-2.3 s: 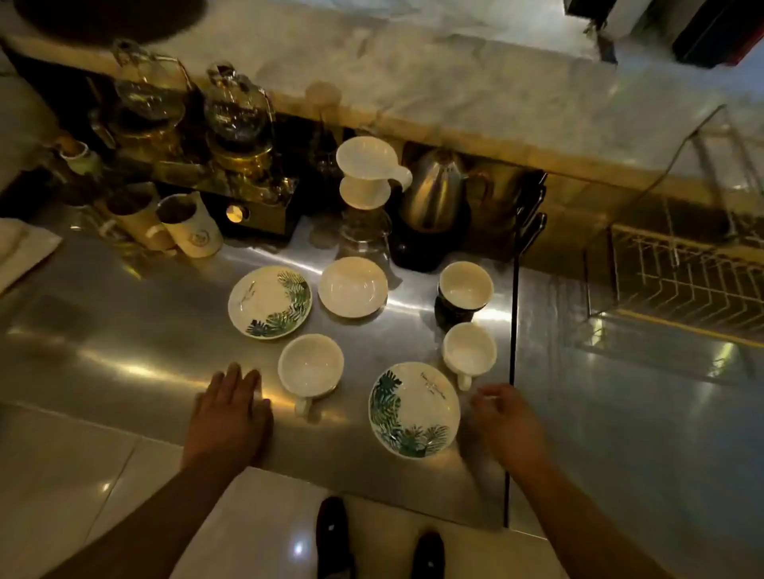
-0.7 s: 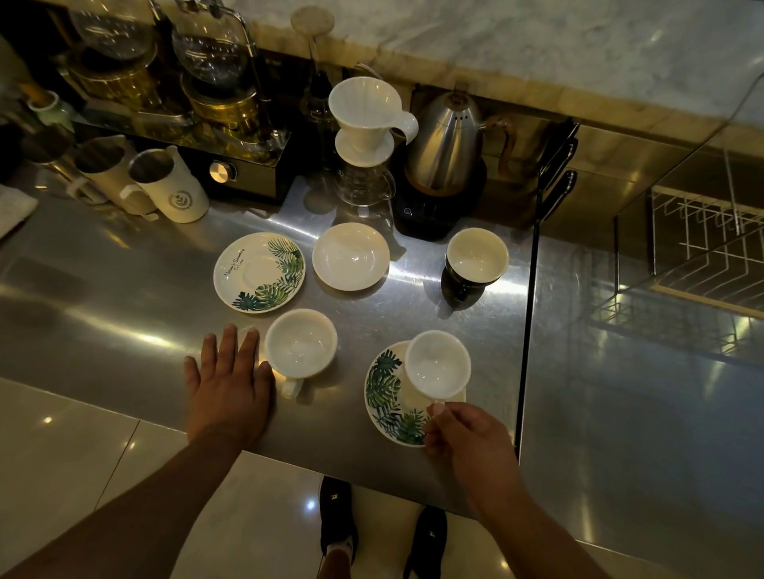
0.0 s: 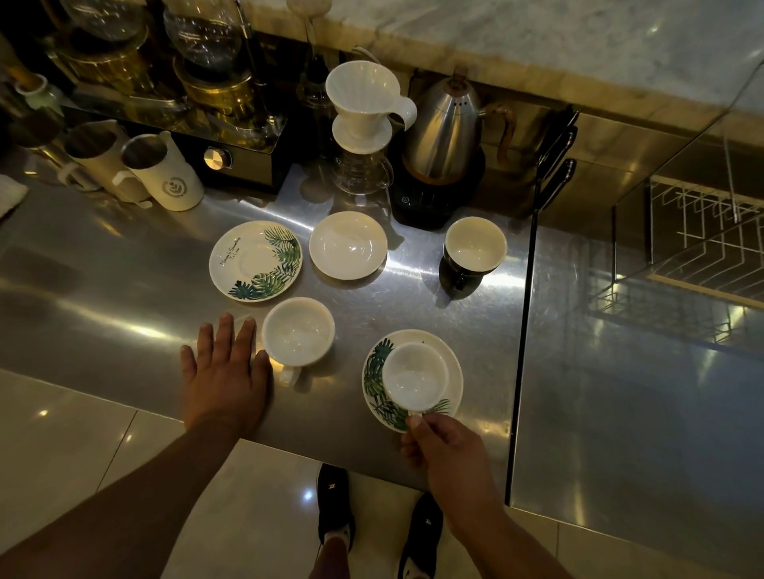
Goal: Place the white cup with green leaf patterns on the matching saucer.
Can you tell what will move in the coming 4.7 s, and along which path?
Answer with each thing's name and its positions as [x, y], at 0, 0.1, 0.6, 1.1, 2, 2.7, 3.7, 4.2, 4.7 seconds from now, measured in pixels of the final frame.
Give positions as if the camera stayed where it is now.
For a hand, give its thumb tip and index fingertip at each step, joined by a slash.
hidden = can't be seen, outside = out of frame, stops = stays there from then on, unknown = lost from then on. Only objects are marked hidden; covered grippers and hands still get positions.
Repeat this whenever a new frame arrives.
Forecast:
wide white cup: [297, 333] [297, 333] [297, 333] [297, 333] [297, 333] [297, 335] [252, 252] stops
left hand: [258, 348]/[243, 319] [258, 348]/[243, 319] [258, 348]/[244, 320] [258, 348]/[243, 320] [258, 350]/[244, 320] [219, 355]/[209, 315] stops
right hand: [415, 417]/[404, 427] [415, 417]/[404, 427] [416, 416]/[404, 424] [412, 416]/[402, 423] [414, 419]/[415, 434] [264, 380]/[273, 378] [226, 287]/[215, 298] [225, 277]/[214, 288] [227, 279]/[221, 291]

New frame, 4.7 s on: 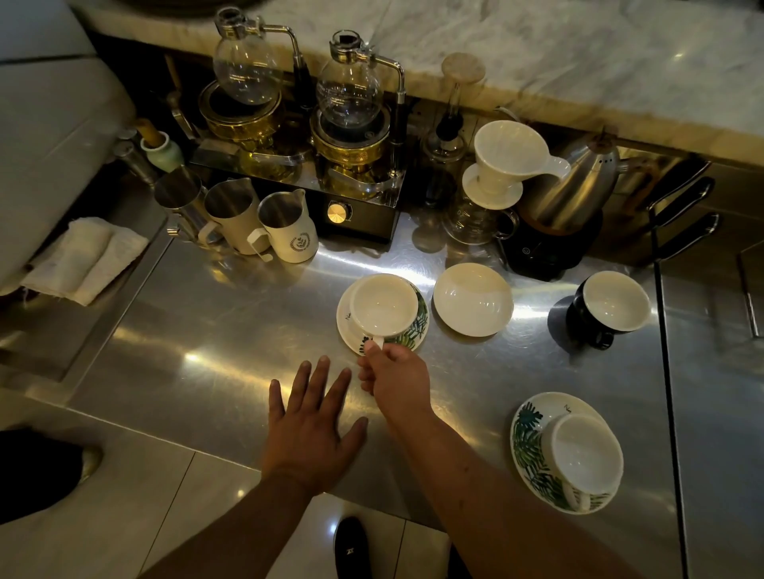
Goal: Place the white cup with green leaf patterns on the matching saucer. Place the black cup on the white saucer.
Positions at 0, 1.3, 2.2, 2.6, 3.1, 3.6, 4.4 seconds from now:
black cup with white interior: [612, 304] [612, 304] [613, 305] [614, 305] [614, 299] [551, 278] [494, 284]
left hand: [360, 416]/[341, 368] [432, 449]/[424, 402] [478, 434]/[466, 383] stops
right hand: [371, 340]/[362, 351] [523, 349]/[518, 344] [603, 346]/[598, 345] [604, 332]/[592, 341] [612, 326]/[594, 332] [551, 310]/[539, 320] [488, 310]/[473, 324]

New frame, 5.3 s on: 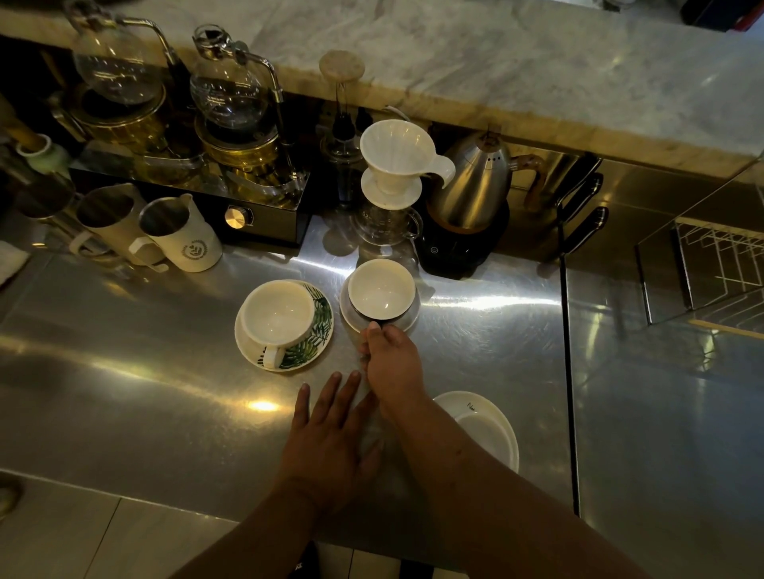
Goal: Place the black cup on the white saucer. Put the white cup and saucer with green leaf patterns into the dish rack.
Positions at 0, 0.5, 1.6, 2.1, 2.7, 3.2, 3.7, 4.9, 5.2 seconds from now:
small white cup: [483, 436] [483, 436] [483, 436] [491, 462] [554, 462] outside outside outside outside
green leaf-patterned saucer: [477, 435] [477, 435] [477, 435] [486, 468] [539, 469] outside outside outside outside
left hand: [380, 438]/[369, 387] [380, 440]/[371, 388] [421, 440]/[402, 416] [435, 440]/[423, 409] [484, 440]/[477, 401] [664, 420]/[670, 383] outside outside outside
right hand: [375, 322]/[360, 340] [375, 324]/[365, 339] [531, 452]/[528, 437] [519, 457]/[515, 441] [571, 453]/[570, 436] outside outside outside outside

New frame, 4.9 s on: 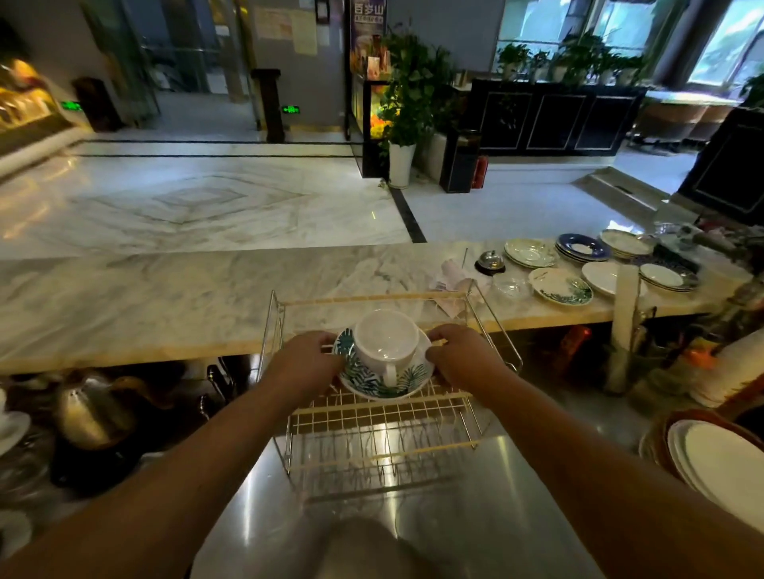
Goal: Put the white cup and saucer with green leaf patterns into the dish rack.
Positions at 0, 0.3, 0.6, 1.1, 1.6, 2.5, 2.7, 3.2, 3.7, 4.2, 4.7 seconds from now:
small white cup: [386, 340] [384, 330] [381, 329] [383, 328] [384, 329] [342, 312] [336, 305] [330, 299] stops
green leaf-patterned saucer: [383, 362] [381, 349] [380, 348] [381, 347] [382, 346] [341, 328] [336, 322] [330, 315] stops
left hand: [341, 356]/[341, 339] [344, 342]/[339, 325] [347, 342]/[342, 329] [352, 352]/[338, 333] [380, 381]/[375, 365] [327, 367]/[330, 348] [321, 360]/[323, 339] [312, 347]/[315, 328] [313, 351]/[316, 334] [318, 349]/[315, 333] [253, 472]/[249, 434]
right hand: [430, 350]/[425, 344] [426, 338]/[419, 333] [424, 337]/[417, 331] [422, 341]/[419, 324] [412, 375]/[403, 354] [368, 356]/[360, 346] [363, 349]/[354, 341] [355, 343]/[350, 339] [354, 342]/[349, 338] [351, 344]/[351, 331] [295, 458]/[308, 420]

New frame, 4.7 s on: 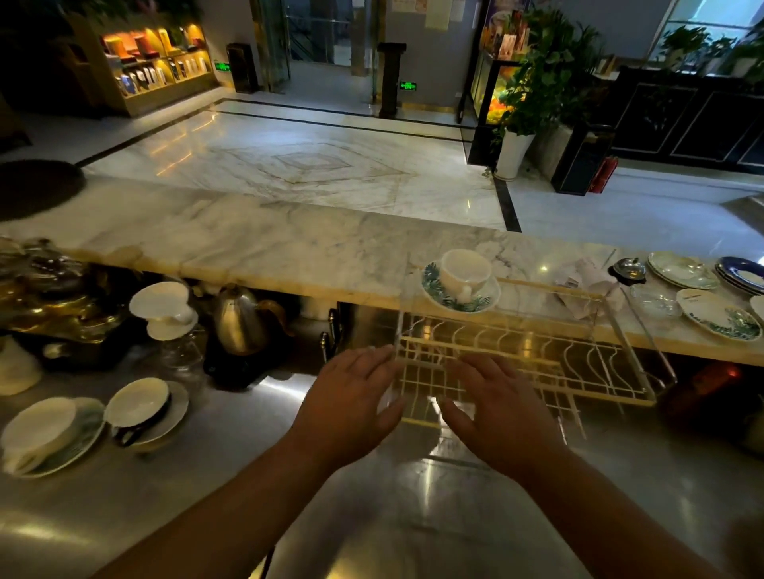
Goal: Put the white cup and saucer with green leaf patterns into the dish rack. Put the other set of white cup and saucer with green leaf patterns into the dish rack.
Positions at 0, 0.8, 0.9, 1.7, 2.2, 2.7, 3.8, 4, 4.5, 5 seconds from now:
wide white cup: [41, 430] [41, 430] [41, 430] [41, 430] [42, 424] [13, 434] [277, 474] [371, 487] [525, 404] [540, 333]
green leaf-patterned saucer: [53, 438] [53, 438] [53, 438] [39, 436] [47, 435] [18, 446] [276, 493] [366, 508] [510, 425] [529, 355]
left hand: [395, 402]/[390, 370] [32, 524]/[38, 494] [5, 531]/[8, 500] outside/[0, 440] [17, 428]/[25, 413] outside/[5, 424] [242, 497]/[243, 445] [334, 508]/[329, 452] [477, 421]/[472, 383] [506, 349]/[497, 326]
right hand: [434, 402]/[444, 373] [82, 509]/[105, 474] [62, 513]/[83, 478] [39, 462]/[50, 440] [59, 437]/[69, 431] [29, 445]/[13, 420] [321, 529]/[343, 477] [420, 552]/[434, 496] [563, 461]/[577, 423] [575, 370]/[577, 345]

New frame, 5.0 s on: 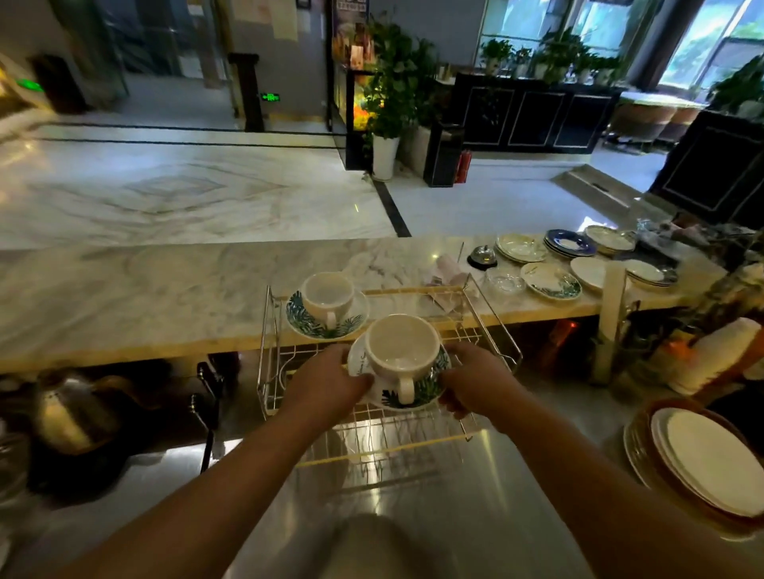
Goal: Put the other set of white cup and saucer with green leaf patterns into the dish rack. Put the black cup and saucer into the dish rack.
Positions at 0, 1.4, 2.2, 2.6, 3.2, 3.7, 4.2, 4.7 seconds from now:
wide white cup: [402, 347] [412, 332] [428, 314] [434, 298] [437, 289] stops
green leaf-patterned saucer: [399, 370] [408, 349] [424, 329] [431, 313] [432, 303] stops
left hand: [374, 372]/[364, 349] [393, 386]/[385, 359] [414, 356]/[408, 345] [422, 336]/[415, 331] [422, 325]/[416, 321] [435, 361]/[418, 326] [385, 453]/[383, 400] outside/[188, 553]
right hand: [441, 373]/[441, 347] [436, 394]/[429, 371] [446, 364]/[441, 354] [444, 354]/[448, 324] [444, 344]/[451, 314] [438, 357]/[452, 327] [386, 452]/[402, 402] outside/[246, 552]

